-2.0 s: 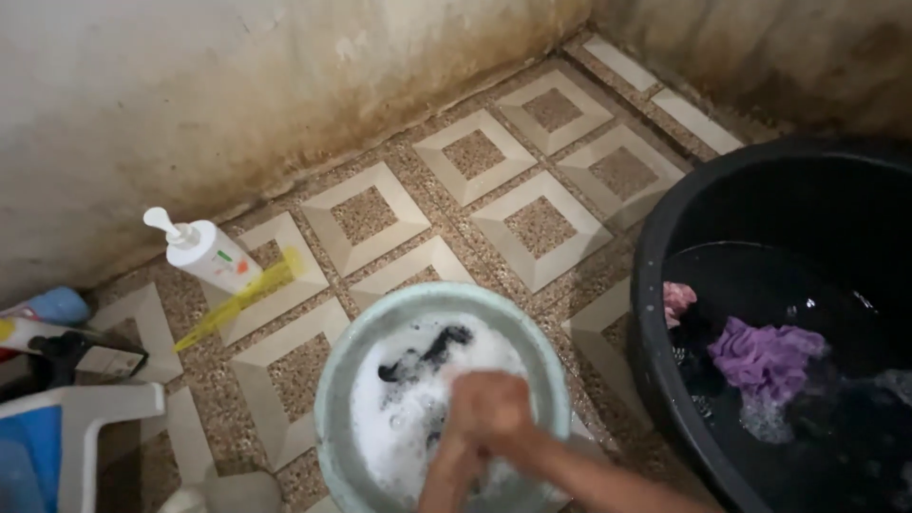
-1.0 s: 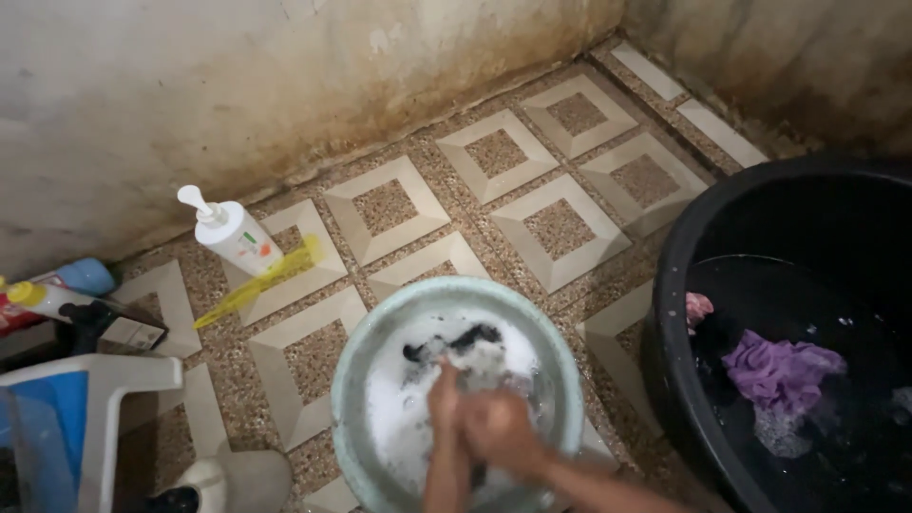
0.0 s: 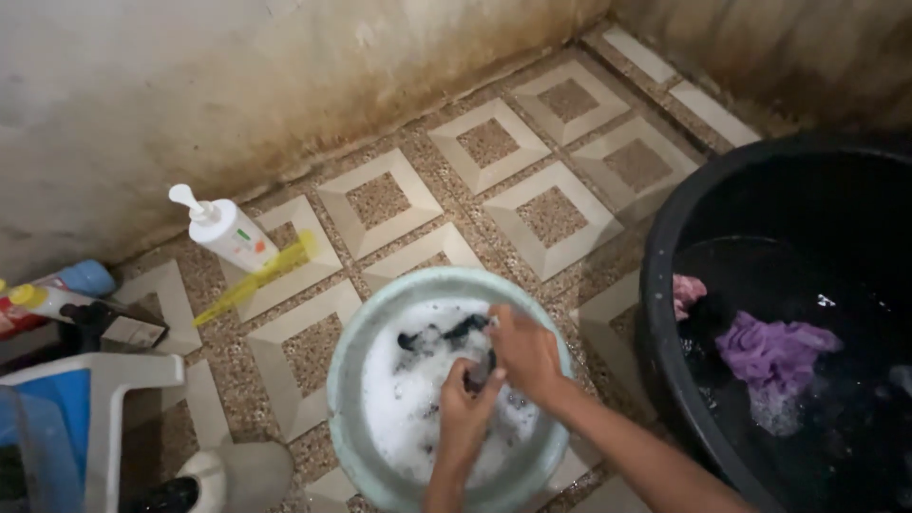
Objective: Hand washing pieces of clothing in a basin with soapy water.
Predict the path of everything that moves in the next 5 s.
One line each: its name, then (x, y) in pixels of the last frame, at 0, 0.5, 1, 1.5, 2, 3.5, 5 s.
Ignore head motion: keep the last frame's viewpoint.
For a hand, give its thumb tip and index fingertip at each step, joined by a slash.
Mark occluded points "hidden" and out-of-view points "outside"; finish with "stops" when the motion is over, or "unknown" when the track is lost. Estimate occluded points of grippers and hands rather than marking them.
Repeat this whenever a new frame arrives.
grey sock: (479, 372) (459, 380) (446, 371) (481, 406) (475, 446) (498, 412) (479, 351)
left hand: (492, 376)/(488, 383) (448, 361)/(474, 372) (434, 374)/(426, 346) (445, 363)/(469, 364) (442, 361)/(469, 376) (472, 355)/(483, 386) (431, 356)/(452, 344)
right hand: (489, 335)/(501, 331) (472, 400)/(467, 378) (469, 340)/(465, 325) (470, 333)/(468, 360) (455, 361)/(472, 363) (478, 311)/(482, 352) (506, 337)/(523, 335)

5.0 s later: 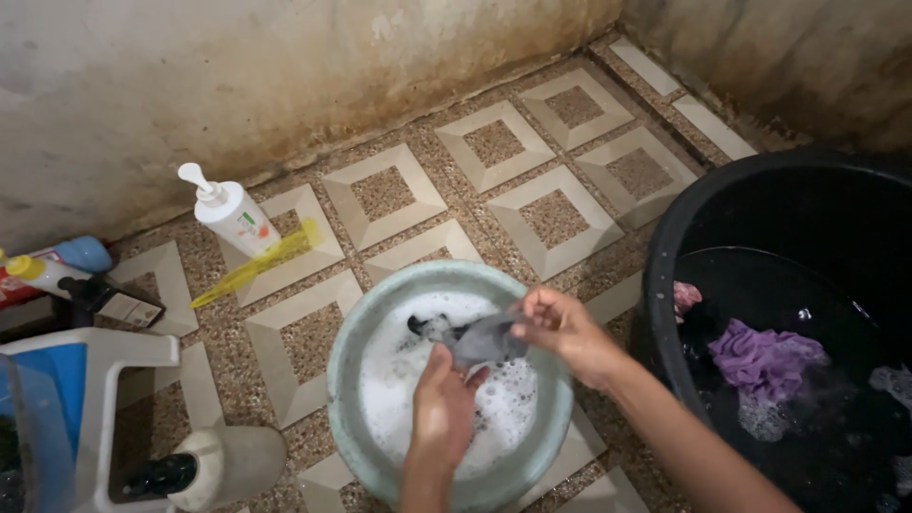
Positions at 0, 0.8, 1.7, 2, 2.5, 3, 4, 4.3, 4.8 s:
grey sock: (486, 341) (483, 378) (473, 370) (470, 376) (479, 366) (488, 355) (655, 369) (708, 373) hidden
grey sock: hidden hidden hidden hidden hidden hidden hidden (473, 386) (463, 354)
left hand: (438, 343)/(458, 333) (452, 355)/(466, 348) (455, 373)/(472, 390) (451, 371)/(463, 363) (480, 365)/(492, 387) (461, 354)/(445, 348) (497, 397)/(495, 365) (461, 385)/(469, 365) (464, 365)/(461, 329)
right hand: (513, 328)/(530, 328) (490, 336)/(487, 335) (469, 340)/(468, 355) (481, 327)/(484, 357) (478, 336)/(482, 365) (463, 350)/(449, 339) (722, 313)/(784, 279) (522, 392)/(519, 374) (471, 375)/(480, 354)

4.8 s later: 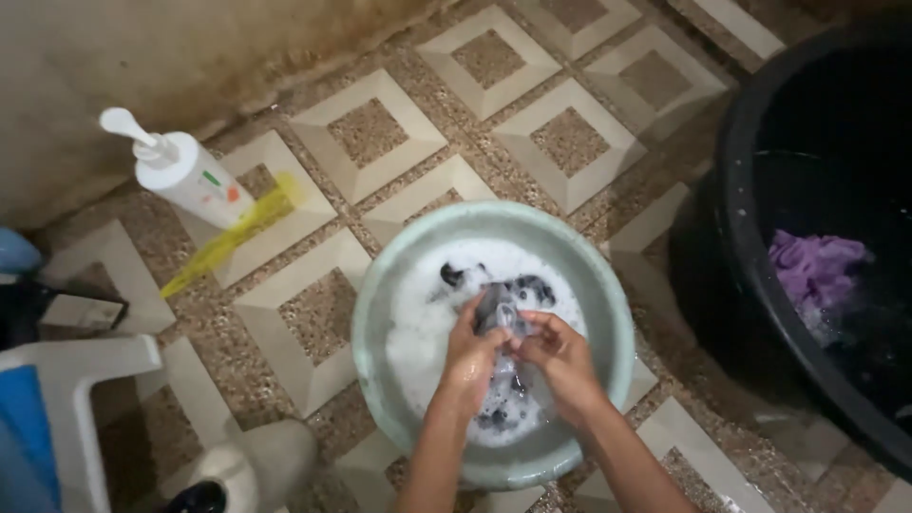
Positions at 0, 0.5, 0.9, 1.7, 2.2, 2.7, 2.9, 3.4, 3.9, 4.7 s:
grey sock: (500, 322) (506, 326) (481, 325) (476, 324) (496, 328) (503, 335) (507, 338) (519, 347) (502, 341) (514, 350)
left hand: (505, 335)/(491, 294) (490, 344)/(487, 326) (451, 336)/(442, 311) (439, 316)/(447, 309) (437, 327)/(438, 312) (484, 315)/(486, 324) (482, 299)/(493, 343) (506, 313)/(514, 349) (494, 298)/(493, 336) (500, 311)/(523, 333)
right hand: (514, 345)/(519, 320) (523, 349)/(527, 337) (516, 335)/(511, 314) (499, 337)/(502, 338) (536, 332)/(540, 324) (504, 321)/(511, 315) (497, 340)/(507, 356) (524, 306)/(526, 332) (486, 353)/(502, 371) (525, 266)/(528, 307)

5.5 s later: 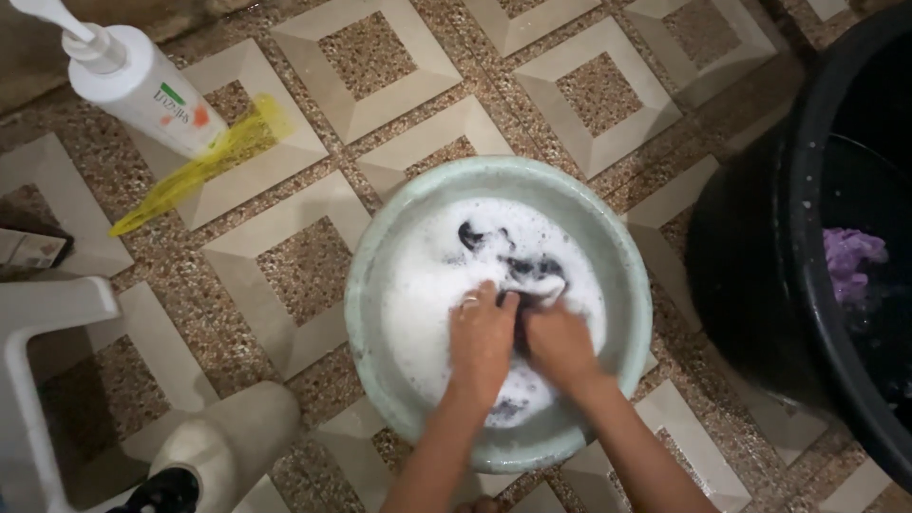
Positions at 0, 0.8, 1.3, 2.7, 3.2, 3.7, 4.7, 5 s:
grey sock: (522, 309) (516, 307) (511, 306) (523, 283) (490, 323) (479, 313) (493, 316) (498, 317)
left hand: (499, 315)/(505, 297) (513, 295)/(522, 313) (496, 280)/(523, 275) (502, 283)/(493, 276) (485, 315)/(463, 313) (456, 257)/(484, 292) (497, 274)/(510, 293) (497, 276)/(510, 315)
right hand: (536, 328)/(523, 316) (518, 267)/(525, 298) (521, 255)/(519, 296) (586, 225)/(563, 273) (516, 323)/(496, 309) (481, 283)/(491, 311) (502, 287)/(499, 313) (504, 264)/(498, 311)

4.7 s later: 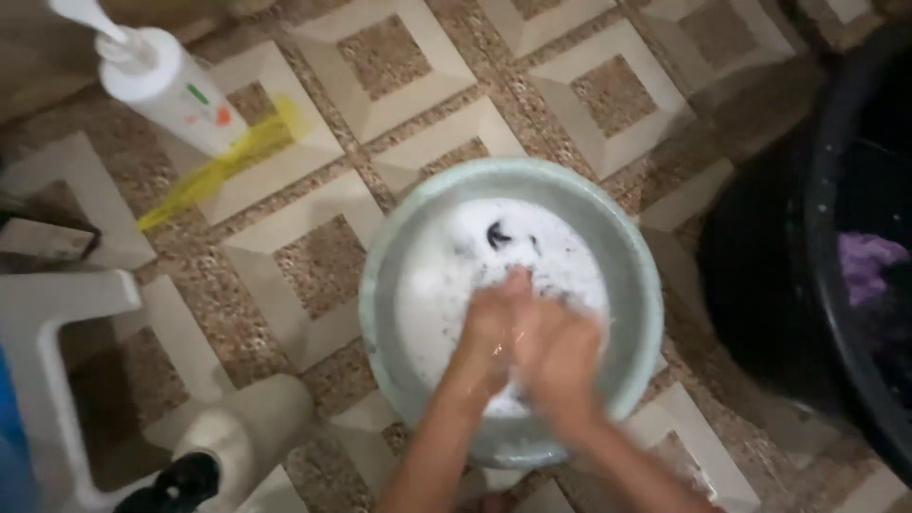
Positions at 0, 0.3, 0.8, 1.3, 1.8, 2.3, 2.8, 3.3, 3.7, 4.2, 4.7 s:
grey sock: (509, 319) (515, 321) (532, 324) (550, 327) (515, 287) (520, 298) (530, 298) (525, 298) (509, 300) (502, 311) (505, 310)
left hand: (513, 277)/(526, 297) (513, 280)/(525, 319) (509, 275)/(515, 304) (542, 288)/(539, 336) (499, 278)/(504, 281) (497, 292)/(507, 293) (514, 308)/(525, 287) (495, 290)/(520, 301) (513, 297)/(511, 298) (483, 278)/(495, 293) (485, 264)/(499, 314)
right hand: (519, 290)/(516, 316) (522, 268)/(515, 314) (516, 295)/(524, 319) (546, 229)/(546, 268) (513, 315)/(528, 318) (538, 301)/(540, 293) (536, 316)/(533, 301) (558, 302)/(551, 299) (543, 282)/(532, 288) (506, 320)/(511, 269) (484, 359)/(491, 369)

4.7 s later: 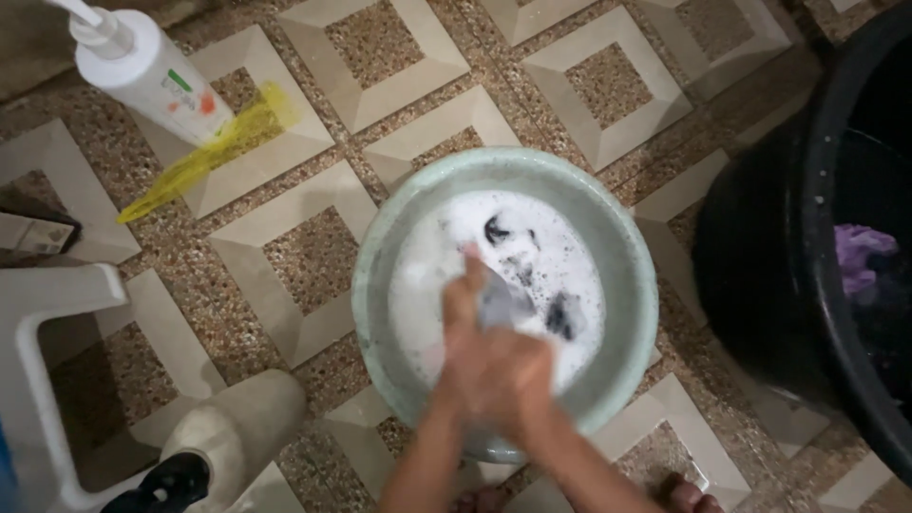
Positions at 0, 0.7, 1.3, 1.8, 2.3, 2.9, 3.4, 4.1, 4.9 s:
grey sock: (499, 304) (502, 302) (526, 316) (525, 334) (510, 322) (510, 333) (509, 341) (522, 341) (495, 304)
left hand: (478, 258)/(493, 308) (472, 251)/(477, 293) (500, 281)/(513, 306) (498, 300)/(499, 310) (487, 286)/(493, 297) (502, 305)/(523, 327) (491, 295)/(510, 323) (522, 327)/(534, 343) (486, 317)/(483, 310)
right hand: (477, 353)/(484, 364) (492, 312)/(493, 305) (506, 322)/(504, 323) (525, 260)/(516, 310) (491, 338)/(493, 350) (487, 313)/(493, 357) (515, 271)/(516, 298) (522, 251)/(515, 299) (500, 328)/(498, 314)

